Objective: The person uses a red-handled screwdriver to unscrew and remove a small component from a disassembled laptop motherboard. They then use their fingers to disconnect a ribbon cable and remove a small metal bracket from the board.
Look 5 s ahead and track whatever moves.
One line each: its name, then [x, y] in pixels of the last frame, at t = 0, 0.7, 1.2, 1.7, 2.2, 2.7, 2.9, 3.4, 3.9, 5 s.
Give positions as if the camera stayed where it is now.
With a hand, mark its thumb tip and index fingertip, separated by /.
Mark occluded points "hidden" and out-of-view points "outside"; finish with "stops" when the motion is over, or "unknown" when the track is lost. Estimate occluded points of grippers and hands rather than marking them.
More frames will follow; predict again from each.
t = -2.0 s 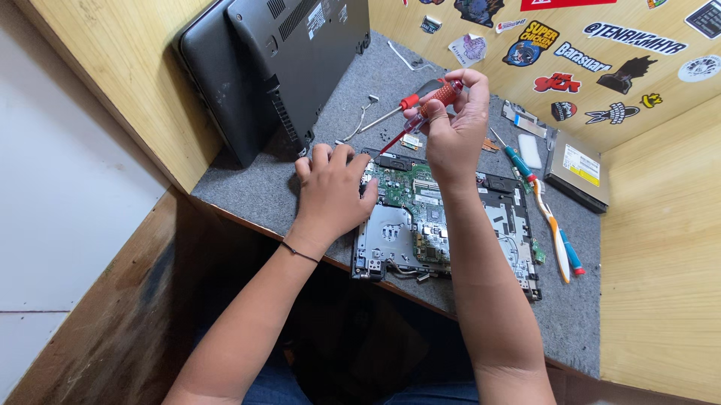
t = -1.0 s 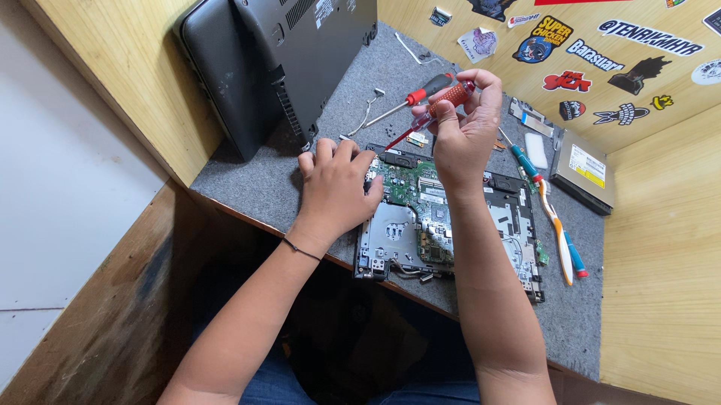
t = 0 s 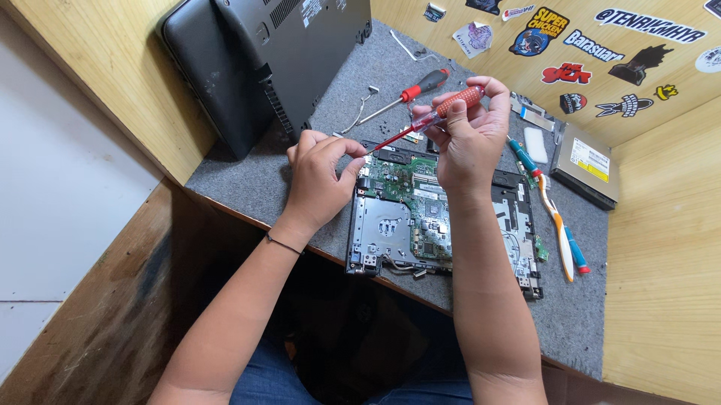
red screwdriver with clear neck and red shaft: [429, 118] [436, 120] [426, 128] [418, 137] [412, 140] [410, 134] [413, 134] [422, 122] [416, 122] [413, 123]
left hand: [362, 159]/[364, 157] [357, 159]/[359, 152] [350, 149]/[355, 156] [342, 143]/[347, 149] [339, 143]/[344, 146] [338, 141]/[340, 138] [339, 140]/[341, 134] [344, 147]/[344, 134] [346, 153]/[351, 145] [345, 154]/[352, 146]
right hand: [460, 95]/[474, 82] [465, 111]/[482, 89] [452, 130]/[479, 95] [435, 149]/[462, 120] [420, 156]/[448, 125] [400, 148]/[462, 99] [408, 145]/[472, 96] [421, 118]/[477, 79] [422, 123]/[453, 76] [415, 123]/[445, 77]

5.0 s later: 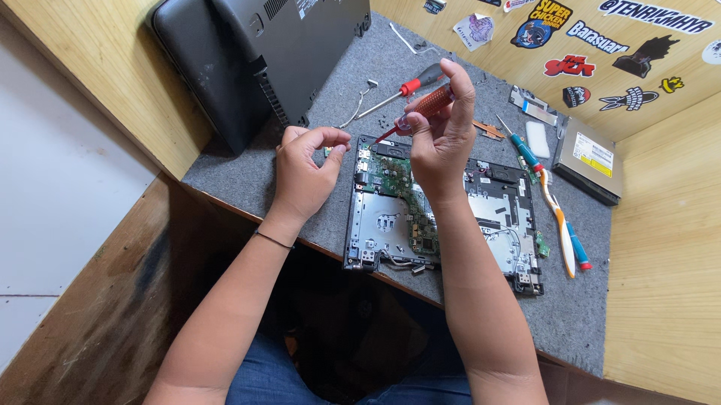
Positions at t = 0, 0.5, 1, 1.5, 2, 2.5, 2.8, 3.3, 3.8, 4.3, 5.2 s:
red screwdriver with clear neck and red shaft: [410, 116] [410, 116] [409, 117] [396, 99] [402, 94] [400, 97] [403, 90] [395, 103] [392, 102] [395, 102] [533, 57]
left hand: [343, 148]/[349, 140] [344, 149]/[350, 142] [344, 150]/[350, 143] [343, 146]/[354, 140] [399, 107]/[402, 106] [410, 128]/[401, 117] [411, 116]/[404, 92] [403, 123]/[385, 112] [399, 120]/[387, 112] [401, 120]/[387, 111] [386, 132]/[380, 131]
right hand: [413, 116]/[443, 68] [412, 118]/[439, 71] [412, 119]/[437, 72] [408, 89]/[394, 62] [422, 88]/[403, 55] [409, 98]/[416, 94] [386, 70]/[427, 104] [410, 94]/[395, 93] [408, 98]/[397, 92] [409, 103]/[396, 93] [549, 34]/[561, 36]

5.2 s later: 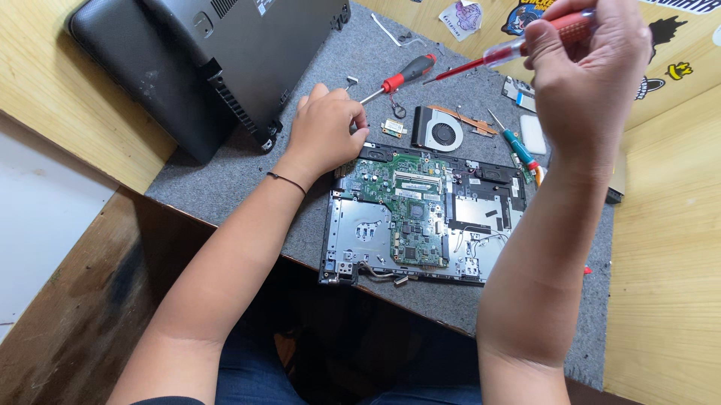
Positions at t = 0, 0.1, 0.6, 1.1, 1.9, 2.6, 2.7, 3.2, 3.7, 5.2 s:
red screwdriver with clear neck and red shaft: [514, 49] [527, 47] [526, 49] [481, 53] [433, 64] [446, 60] [458, 60] [435, 103] [428, 105] [421, 107]
left hand: [366, 133]/[359, 133] [371, 135]/[361, 135] [369, 128]/[360, 135] [360, 70]/[354, 79] [330, 59]/[339, 72] [330, 57]/[348, 59] [336, 60]/[352, 62] [398, 123]/[398, 122] [399, 126]/[400, 124] [427, 125]/[428, 109]
right hand: [531, 22]/[544, 25] [551, 12]/[561, 22] [542, 12]/[558, 25] [501, 54]/[522, 27] [436, 77]/[463, 55] [453, 65]/[480, 46] [456, 50]/[483, 43] [434, 91]/[447, 82] [427, 94]/[437, 85] [443, 106]/[432, 89]

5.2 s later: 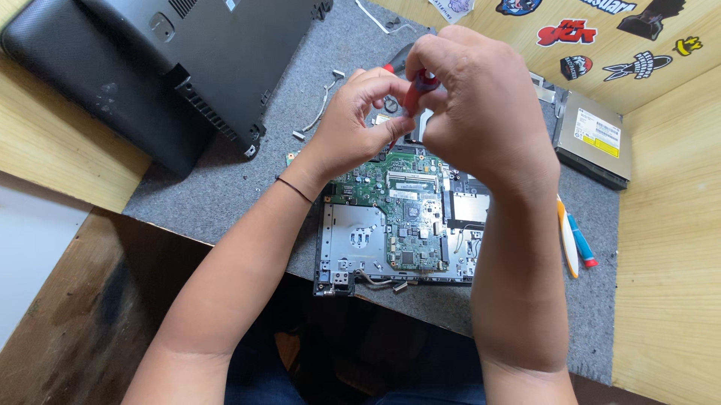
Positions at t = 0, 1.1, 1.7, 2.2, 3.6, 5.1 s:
red screwdriver with clear neck and red shaft: [410, 105] [415, 102] [412, 115] [421, 117] [457, 56] [463, 47]
left hand: [418, 123]/[418, 106] [411, 116]/[407, 90] [413, 131]/[411, 118] [342, 108]/[352, 111] [361, 89]/[367, 92] [364, 78]/[367, 81]
right hand: [433, 103]/[420, 86] [415, 105]/[397, 83] [430, 109]/[433, 94] [436, 100]/[440, 93] [469, 47]/[476, 36] [471, 34]/[492, 31]

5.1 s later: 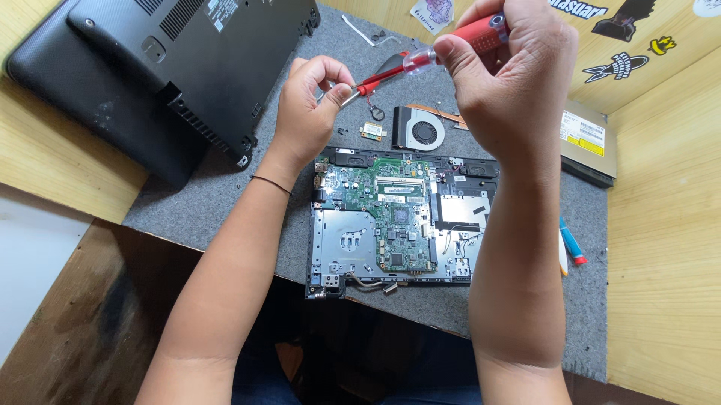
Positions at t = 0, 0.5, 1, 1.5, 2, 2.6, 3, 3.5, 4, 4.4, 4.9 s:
red screwdriver with clear neck and red shaft: [433, 55] [429, 49] [426, 46] [450, 57] [457, 114] [450, 119] [446, 122] [444, 123] [442, 119] [439, 107] [443, 118]
left hand: [348, 87]/[351, 90] [352, 87]/[353, 88] [351, 79]/[350, 81] [355, 86]/[362, 79] [390, 164]/[396, 167] [390, 166]/[397, 167] [390, 165]/[397, 167] [392, 155]/[401, 152] [433, 134]/[440, 127] [434, 137]/[427, 130] [454, 139]/[445, 124]
right hand: [439, 43]/[457, 40] [434, 20]/[462, 9] [432, 17]/[462, 11] [459, 22]/[484, 13] [460, 97]/[474, 86] [452, 103]/[466, 91] [441, 107]/[458, 95] [438, 121]/[446, 113] [462, 111]/[441, 102] [416, 96]/[452, 110] [422, 101]/[460, 106]

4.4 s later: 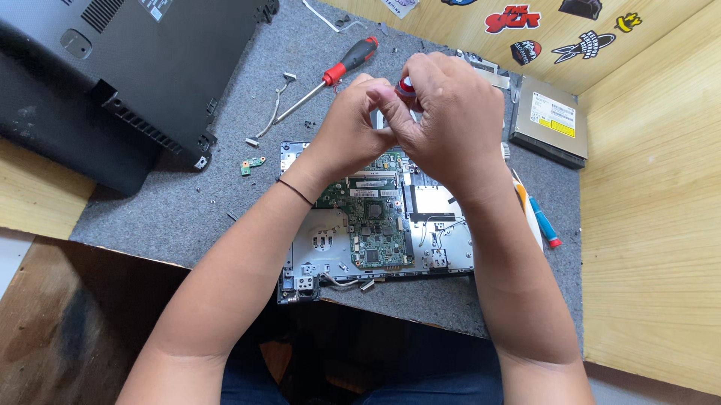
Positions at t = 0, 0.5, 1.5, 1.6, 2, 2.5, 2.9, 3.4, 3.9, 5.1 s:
red screwdriver with clear neck and red shaft: [403, 96] [409, 107] [408, 109] [406, 105] [399, 114] [402, 109] [397, 128] [395, 120] [397, 116] [484, 62]
left hand: [402, 127]/[393, 120] [421, 129]/[411, 113] [417, 135]/[404, 111] [416, 132]/[403, 114] [394, 125]/[406, 107] [406, 131]/[403, 106] [393, 120]/[399, 105] [290, 116]/[304, 123] [298, 117]/[315, 129] [347, 90]/[353, 85]
right hand: [377, 85]/[416, 99] [385, 90]/[426, 94] [410, 102]/[416, 94] [398, 102]/[417, 94] [404, 104]/[381, 98] [379, 92]/[424, 99] [414, 119]/[405, 118] [396, 138]/[365, 102] [398, 121]/[394, 112] [492, 33]/[518, 36]

